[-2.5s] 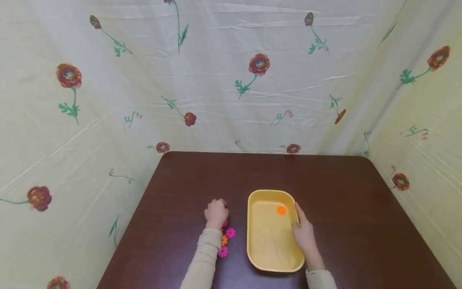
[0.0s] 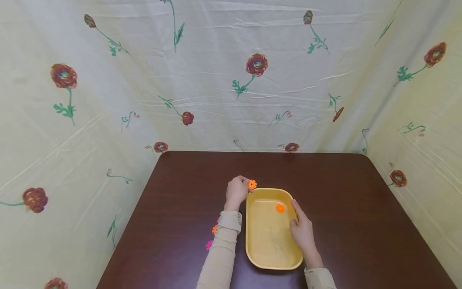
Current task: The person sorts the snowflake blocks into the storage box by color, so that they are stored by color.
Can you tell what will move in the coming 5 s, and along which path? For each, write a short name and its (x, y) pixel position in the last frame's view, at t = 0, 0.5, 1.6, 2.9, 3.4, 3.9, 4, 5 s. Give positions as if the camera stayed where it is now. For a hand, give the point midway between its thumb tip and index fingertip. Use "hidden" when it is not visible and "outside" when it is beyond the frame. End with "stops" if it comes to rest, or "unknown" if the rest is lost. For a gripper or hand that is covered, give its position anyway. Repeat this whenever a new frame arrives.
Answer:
orange snowflake block: (252, 185) (268, 189) (271, 205) stops
left hand: (241, 181) (256, 186) (261, 207) (232, 188) (217, 209) (211, 226) stops

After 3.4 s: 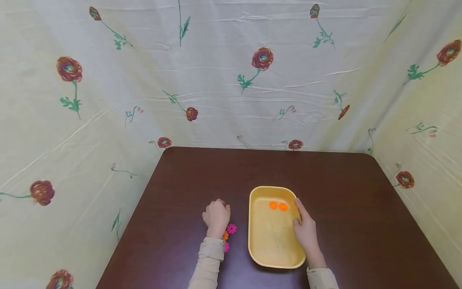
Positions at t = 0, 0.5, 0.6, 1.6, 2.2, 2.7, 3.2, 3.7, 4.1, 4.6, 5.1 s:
orange snowflake block: (218, 226) (218, 226) (219, 225) (219, 225) (219, 212) (231, 198) (250, 192) (270, 194) (280, 199) (286, 212) (285, 217)
left hand: (220, 206) (213, 222) (213, 223) (212, 225) (210, 209) (222, 195) (239, 189) (258, 190) (270, 196) (275, 210) (273, 213)

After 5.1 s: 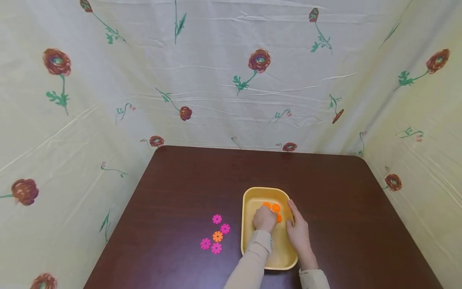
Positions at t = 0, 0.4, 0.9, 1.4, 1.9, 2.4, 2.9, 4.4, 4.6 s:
orange snowflake block: (217, 236) (217, 236) (217, 236) (217, 236) (217, 236) (217, 236) (219, 237) (222, 221) (225, 214)
left hand: (267, 214) (266, 215) (270, 204) (253, 188) (226, 191) (215, 212) (211, 232) (214, 219) (218, 211)

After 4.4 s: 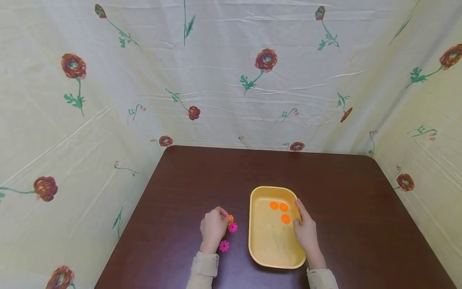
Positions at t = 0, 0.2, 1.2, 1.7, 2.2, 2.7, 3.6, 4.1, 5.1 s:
orange snowflake block: (230, 219) (233, 212) (272, 193) (281, 203) (278, 215) (276, 216) stops
left hand: (222, 217) (225, 209) (261, 191) (268, 200) (267, 211) (264, 214) (267, 207) (256, 184) (220, 210)

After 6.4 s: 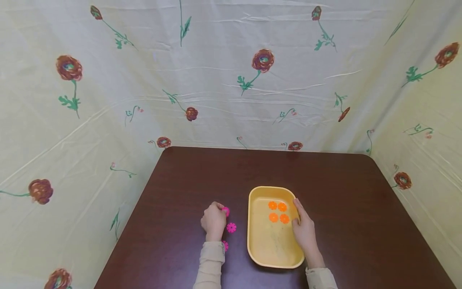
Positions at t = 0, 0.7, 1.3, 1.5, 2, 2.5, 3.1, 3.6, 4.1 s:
pink snowflake block: (225, 212) (240, 196) (263, 197) (269, 200) (280, 212) (286, 228) stops
left hand: (218, 209) (229, 192) (252, 193) (258, 196) (268, 208) (276, 222) (275, 223) (274, 224) (273, 216)

